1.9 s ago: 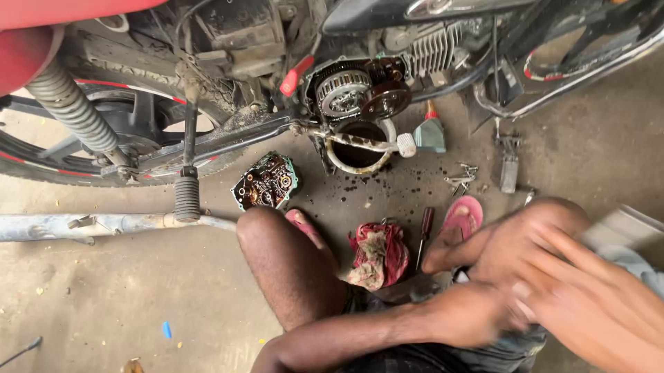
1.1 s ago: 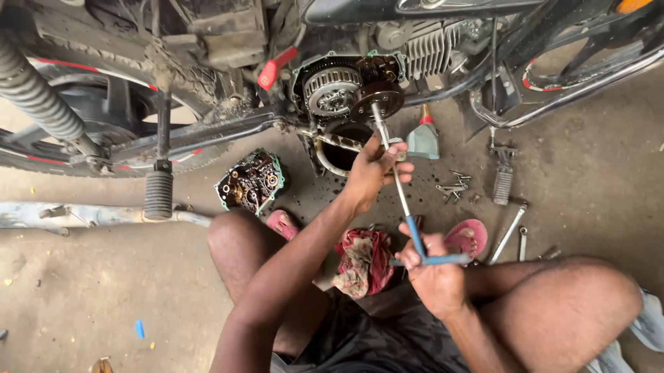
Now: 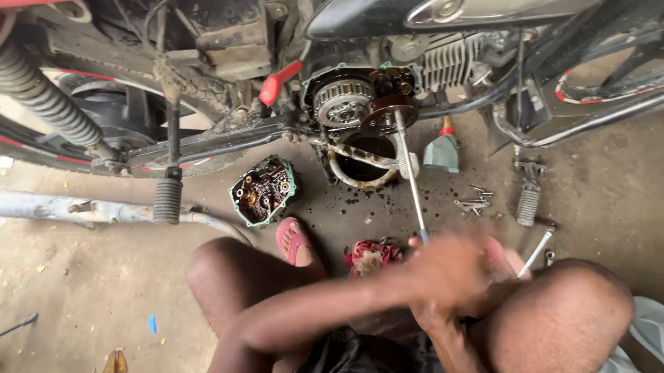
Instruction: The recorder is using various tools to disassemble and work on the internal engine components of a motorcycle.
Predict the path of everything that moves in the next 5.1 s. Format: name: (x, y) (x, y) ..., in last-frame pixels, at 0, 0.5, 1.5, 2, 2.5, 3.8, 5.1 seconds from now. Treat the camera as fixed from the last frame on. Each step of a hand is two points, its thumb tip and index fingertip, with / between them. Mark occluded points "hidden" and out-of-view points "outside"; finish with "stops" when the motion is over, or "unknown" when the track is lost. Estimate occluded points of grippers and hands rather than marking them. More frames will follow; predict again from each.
T-handle socket wrench with blue grip: (417, 202) (392, 211) (406, 224) (402, 225) (400, 222) (418, 220) (426, 209)
left hand: (490, 279)/(481, 241) (339, 242)/(349, 285) (395, 159)/(405, 154) (398, 148)/(412, 140) (395, 152)/(408, 145) (404, 150)/(408, 138) (453, 274)/(429, 299)
right hand: (419, 255)/(417, 251) (410, 272)/(416, 246) (404, 280)/(433, 269) (431, 256)/(447, 243) (495, 224)/(495, 222) (478, 273)/(468, 277) (403, 98)/(412, 78)

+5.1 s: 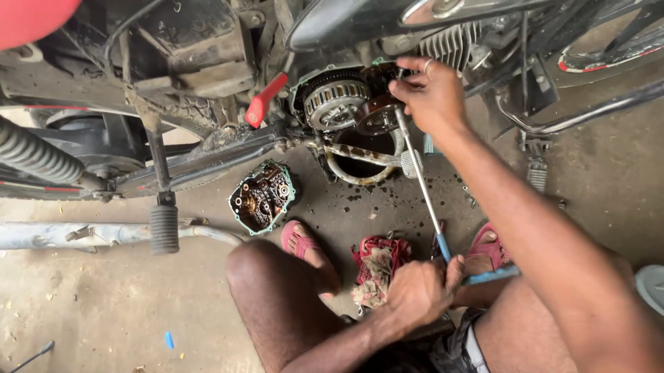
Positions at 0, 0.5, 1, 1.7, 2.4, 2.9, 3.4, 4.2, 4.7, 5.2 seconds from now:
T-handle socket wrench with blue grip: (426, 198) (420, 191) (422, 190) (421, 194) (421, 194) (423, 193) (420, 197) (412, 210) (419, 207) (426, 201)
left hand: (461, 260)/(439, 287) (458, 260)/(435, 286) (459, 260)/(437, 285) (459, 260)/(438, 283) (460, 262)/(435, 289) (461, 262)/(438, 287) (454, 257)/(437, 282) (425, 304)/(418, 294) (446, 295)/(435, 288) (452, 302)/(446, 295)
right hand: (393, 87)/(400, 65) (378, 79)/(385, 77) (371, 81)/(378, 84) (376, 87)/(389, 113) (382, 71)/(377, 89) (377, 85)/(380, 105) (476, 114)/(462, 109) (519, 264)/(423, 229) (438, 225)/(410, 218) (447, 226)/(444, 240)

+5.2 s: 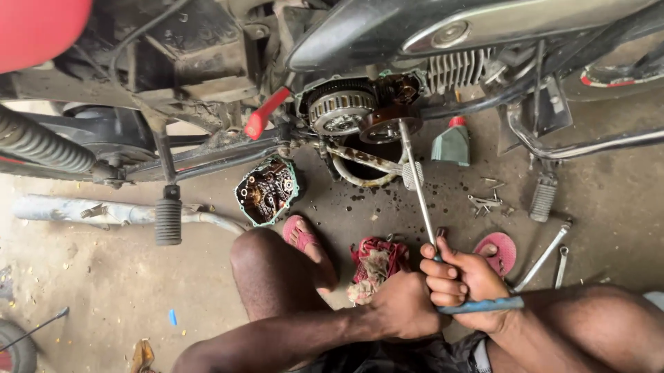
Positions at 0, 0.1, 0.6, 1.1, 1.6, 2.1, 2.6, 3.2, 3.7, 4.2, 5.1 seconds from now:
T-handle socket wrench with blue grip: (424, 212) (422, 210) (423, 217) (389, 232) (387, 225) (388, 216) (395, 210) (403, 220) (404, 221) (402, 216) (403, 209)
left hand: (440, 317)/(435, 309) (438, 301)/(442, 293) (411, 193)/(418, 182) (375, 166)/(370, 145) (379, 160)/(370, 141) (411, 331)/(389, 318) (408, 253)/(417, 247) (396, 181)/(389, 161) (400, 176)/(394, 158) (397, 175)/(390, 158) (414, 287)/(411, 281)
right hand: (443, 242)/(437, 257) (439, 237)/(436, 253) (430, 260)/(433, 234) (402, 258)/(381, 246) (402, 253)/(381, 246) (398, 248)/(386, 252) (392, 237)/(387, 244) (416, 248)/(399, 239) (419, 247)/(398, 239) (417, 242)/(400, 241) (408, 235)/(403, 251)

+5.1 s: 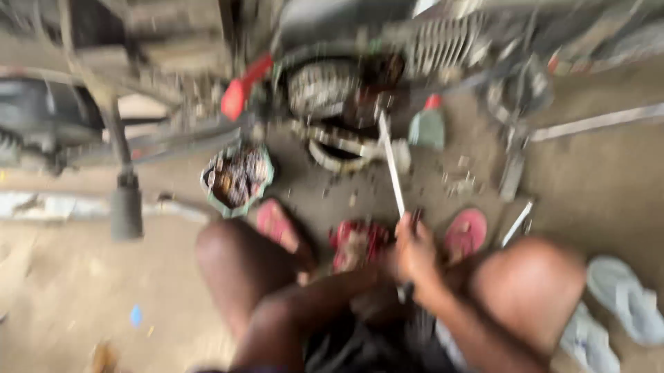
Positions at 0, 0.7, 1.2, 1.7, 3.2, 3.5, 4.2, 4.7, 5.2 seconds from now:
T-handle socket wrench with blue grip: (397, 194) (409, 207) (404, 208) (408, 206) (419, 205) (415, 194) (412, 195) stops
left hand: (409, 271)/(406, 266) (400, 157)/(397, 155) (385, 159)/(382, 164) (387, 120)/(391, 128) (374, 126)/(380, 123) (396, 113)/(394, 106) stops
right hand: (406, 219)/(399, 235) (410, 246)/(403, 236) (406, 246)/(395, 228) (409, 249)/(403, 232) (425, 255)/(418, 240) (422, 246)/(410, 225) (419, 243)/(397, 221) (414, 248)/(409, 231) (418, 256)/(399, 238)

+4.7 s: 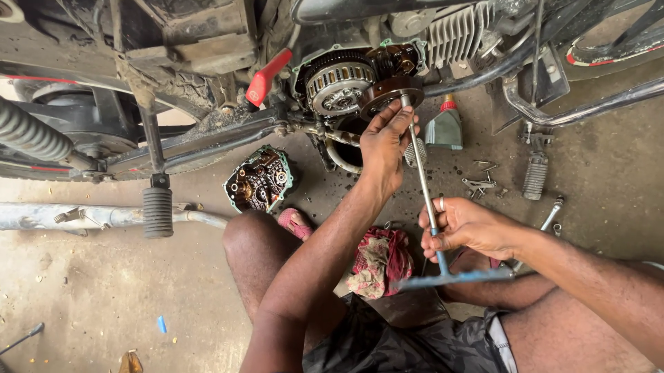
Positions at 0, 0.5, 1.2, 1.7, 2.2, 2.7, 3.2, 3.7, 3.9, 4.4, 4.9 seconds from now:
T-handle socket wrench with blue grip: (425, 191) (425, 194) (431, 194) (422, 193) (428, 201) (411, 208) (404, 202) stops
left hand: (407, 112)/(402, 104) (404, 109)/(403, 103) (406, 109)/(407, 103) (404, 107)/(407, 106) (405, 107)/(409, 108) (365, 139)/(373, 136) (381, 124)/(386, 120) (383, 119)/(386, 122) (382, 128)/(394, 123) (385, 123)/(388, 132) (384, 127)/(400, 125)
right hand: (430, 244)/(424, 228) (435, 250)/(415, 234) (431, 238)/(424, 225) (431, 249)/(415, 228) (433, 254)/(427, 240) (420, 256)/(413, 244) (414, 251)/(397, 233) (407, 257)/(391, 240) (415, 260)/(387, 235) (409, 252)/(406, 242) (410, 253)/(399, 240)

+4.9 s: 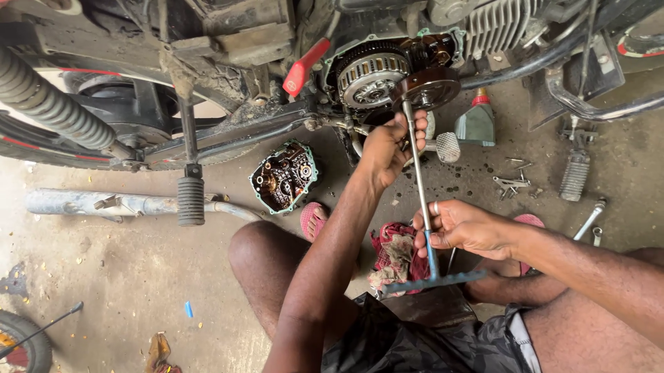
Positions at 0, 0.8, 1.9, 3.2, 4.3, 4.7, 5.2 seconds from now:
T-handle socket wrench with blue grip: (421, 192) (426, 196) (414, 201) (508, 224) (520, 211) stops
screwdriver with dark red handle: hidden hidden hidden (460, 236) (477, 198) (476, 129) (496, 112)
left hand: (406, 117)/(423, 115) (404, 110)/(419, 114) (400, 105)/(409, 106) (403, 125)/(409, 118) (411, 114)/(410, 80) (417, 104)/(415, 78) (421, 101)/(414, 84)
right hand: (429, 243)/(417, 230) (427, 245)/(421, 233) (429, 245)/(428, 232) (475, 256)/(481, 253) (504, 203)/(502, 196) (500, 162)/(513, 148) (513, 137)/(529, 120)

